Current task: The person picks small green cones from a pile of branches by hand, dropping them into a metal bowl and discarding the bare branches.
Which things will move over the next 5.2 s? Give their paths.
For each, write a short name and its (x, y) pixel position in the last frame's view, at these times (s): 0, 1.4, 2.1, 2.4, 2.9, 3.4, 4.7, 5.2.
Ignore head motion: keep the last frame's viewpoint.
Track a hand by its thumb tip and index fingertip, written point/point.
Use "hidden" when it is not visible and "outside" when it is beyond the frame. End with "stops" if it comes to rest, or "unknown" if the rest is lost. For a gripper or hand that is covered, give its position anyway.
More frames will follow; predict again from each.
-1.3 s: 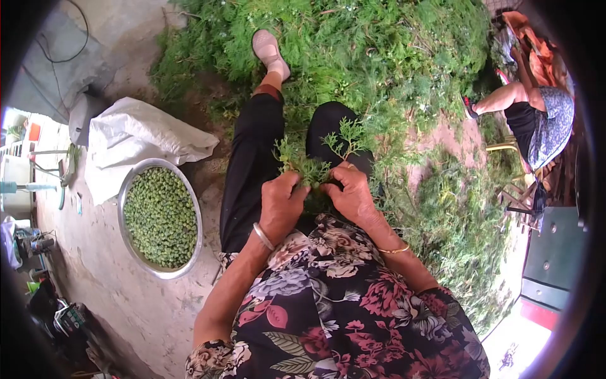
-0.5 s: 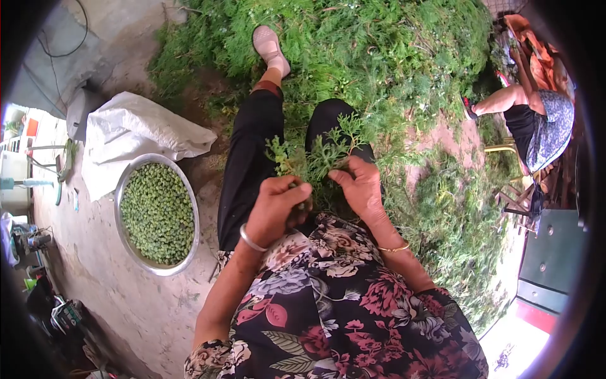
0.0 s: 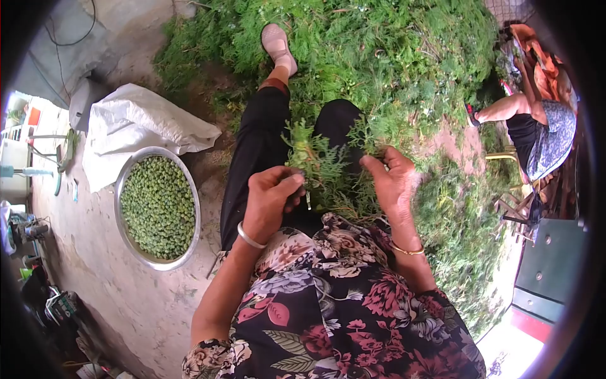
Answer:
leafy cypress branch: (336, 171) (342, 173) (334, 176) (330, 179) (326, 189) (342, 176) (310, 182) (315, 187)
left hand: (300, 176)/(303, 179) (340, 183)/(338, 171) (317, 184)/(316, 173) (308, 190)/(308, 183) (293, 192)/(294, 186) (239, 154)/(267, 147) (279, 194)/(279, 192) (254, 201)/(255, 198)
right hand: (366, 160)/(371, 158) (338, 183)/(333, 185) (327, 190)/(328, 199) (322, 195)/(329, 207) (324, 203)/(332, 211) (353, 172)/(355, 188) (302, 199)/(305, 208) (297, 209)/(305, 217)

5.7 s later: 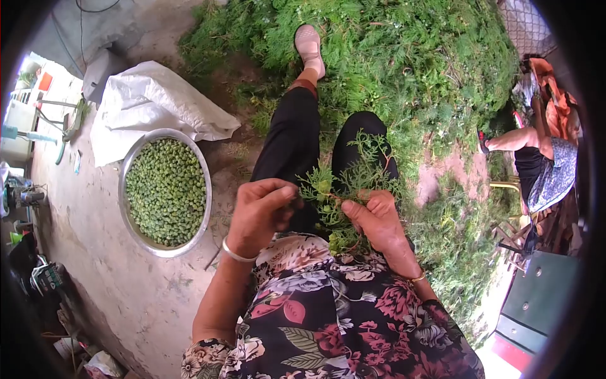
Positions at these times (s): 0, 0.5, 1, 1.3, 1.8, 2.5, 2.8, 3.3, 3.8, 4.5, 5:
leafy cypress branch: (348, 191) (352, 190) (351, 184) (352, 185) (354, 185) (354, 184) (355, 186) (355, 182) (340, 177) (357, 175) (351, 185)
left hand: (290, 189)/(295, 191) (252, 163)/(257, 159) (321, 186)/(310, 176) (312, 177)/(311, 174) (306, 193)/(308, 179) (310, 200)/(310, 199) (309, 186)/(310, 188) (340, 197)/(340, 197) (324, 179)/(325, 183) (289, 175)/(305, 179) (309, 176)/(307, 174)
right hand: (344, 201)/(348, 212) (343, 204)/(351, 199) (337, 201)/(341, 206) (335, 201)/(342, 206) (350, 193)/(349, 203) (353, 194)/(347, 199) (352, 200)/(346, 205) (350, 194)/(341, 201) (348, 194)/(347, 189) (371, 179)/(374, 189) (349, 203)/(350, 208)

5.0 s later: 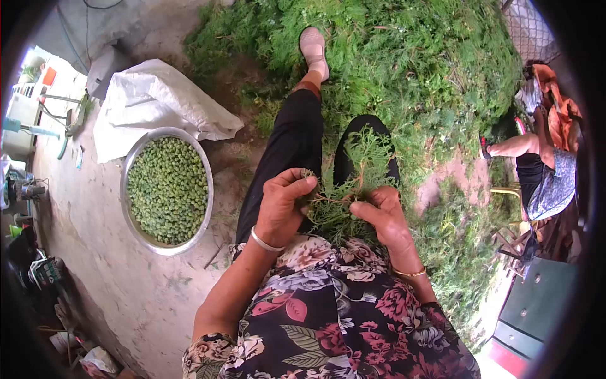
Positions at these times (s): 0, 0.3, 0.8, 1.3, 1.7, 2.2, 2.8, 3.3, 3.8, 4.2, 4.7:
leafy cypress branch: (352, 188) (342, 184) (356, 185) (355, 184) (351, 184) (355, 176) (343, 167) (339, 164) (340, 164) (342, 165) (337, 164)
small green cone: hidden hidden (320, 223) (321, 213) (321, 202) (320, 186) hidden hidden hidden hidden hidden
left hand: (312, 178)/(310, 176) (302, 183)/(295, 176) (152, 164)/(144, 154) (311, 197)/(318, 182) (290, 158)/(291, 162) (326, 194)/(323, 203) (298, 166)/(296, 173) (282, 153)/(279, 158) (221, 151)/(228, 162) (353, 206)/(344, 188) (328, 190)/(322, 184)
right hand: (350, 205)/(351, 210) (337, 205)/(349, 218) (365, 201)/(368, 201) (364, 207)/(381, 196) (353, 205)/(354, 208) (360, 191)/(360, 191) (353, 199)/(355, 192) (369, 212)/(366, 184) (361, 201)/(362, 197) (350, 211)/(347, 207) (341, 210)/(343, 204)

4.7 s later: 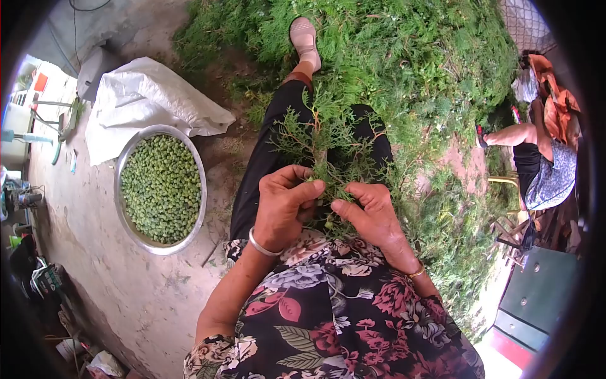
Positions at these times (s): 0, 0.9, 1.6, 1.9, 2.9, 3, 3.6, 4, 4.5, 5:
left hand: (321, 184)/(315, 177) (292, 175)/(292, 173) (210, 177)/(206, 165) (344, 199)/(332, 178) (351, 213)/(342, 200) (356, 205)/(342, 206) (260, 127)/(267, 142) (360, 220)/(352, 226) (354, 212)/(350, 217) (355, 202)/(351, 208)
right hand: (335, 204)/(337, 197) (343, 205)/(344, 205) (373, 164)/(371, 160) (350, 175)/(345, 171) (361, 152)/(359, 160) (357, 159)/(351, 161) (366, 184)/(365, 186) (381, 158)/(374, 162) (390, 163)/(384, 160) (379, 172)/(376, 159)

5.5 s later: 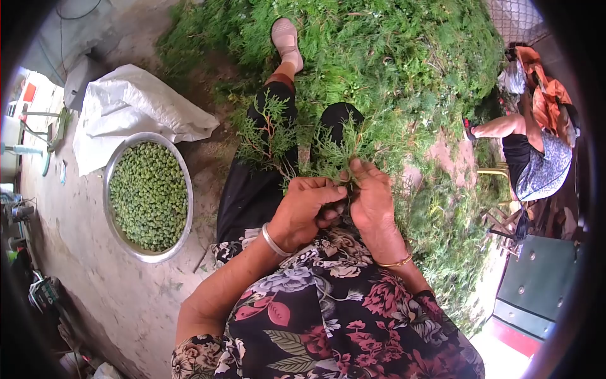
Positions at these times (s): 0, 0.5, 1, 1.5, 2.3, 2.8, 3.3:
leafy cypress branch: (308, 153) (303, 166) (305, 165) (297, 178) (481, 117) (458, 108) (403, 130)
left hand: (344, 185)/(339, 197) (264, 189)/(269, 193) (303, 197)/(294, 205) (271, 225)/(276, 234) (178, 179)/(170, 165) (352, 169)/(355, 155) (341, 153)/(343, 129)
right hand: (355, 159)/(349, 163) (367, 160)/(360, 160) (355, 166)/(348, 164) (324, 209)/(320, 204) (504, 133)/(490, 133) (511, 154)/(494, 149) (429, 153)/(428, 163)

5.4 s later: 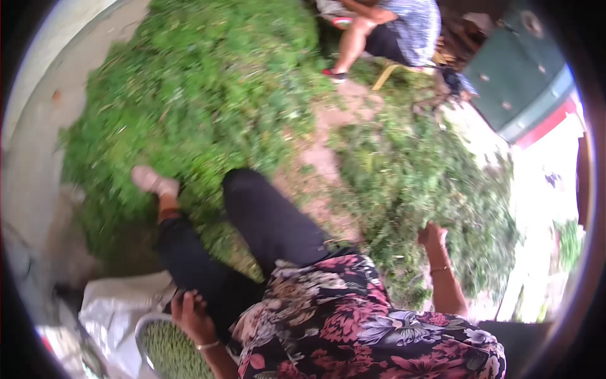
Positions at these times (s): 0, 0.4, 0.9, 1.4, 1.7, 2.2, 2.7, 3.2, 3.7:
small cypress sprig: hidden hidden hidden hidden hidden (203, 232) (136, 178) (134, 163) (136, 164)
left hand: (186, 294)/(184, 291) (160, 333)/(160, 329) (134, 302)/(139, 298) (196, 261)/(192, 262) (209, 259)/(199, 256) (207, 237)/(208, 240) (134, 195)/(136, 197) (127, 182)/(130, 179) (124, 201)/(121, 198)
right hand: (431, 219)/(428, 223) (369, 203)/(365, 205) (272, 156)/(268, 150) (157, 166)/(159, 166) (163, 164)/(165, 163) (153, 160)/(155, 162) (149, 174)/(145, 148) (140, 172)/(141, 170) (139, 152)/(137, 155)

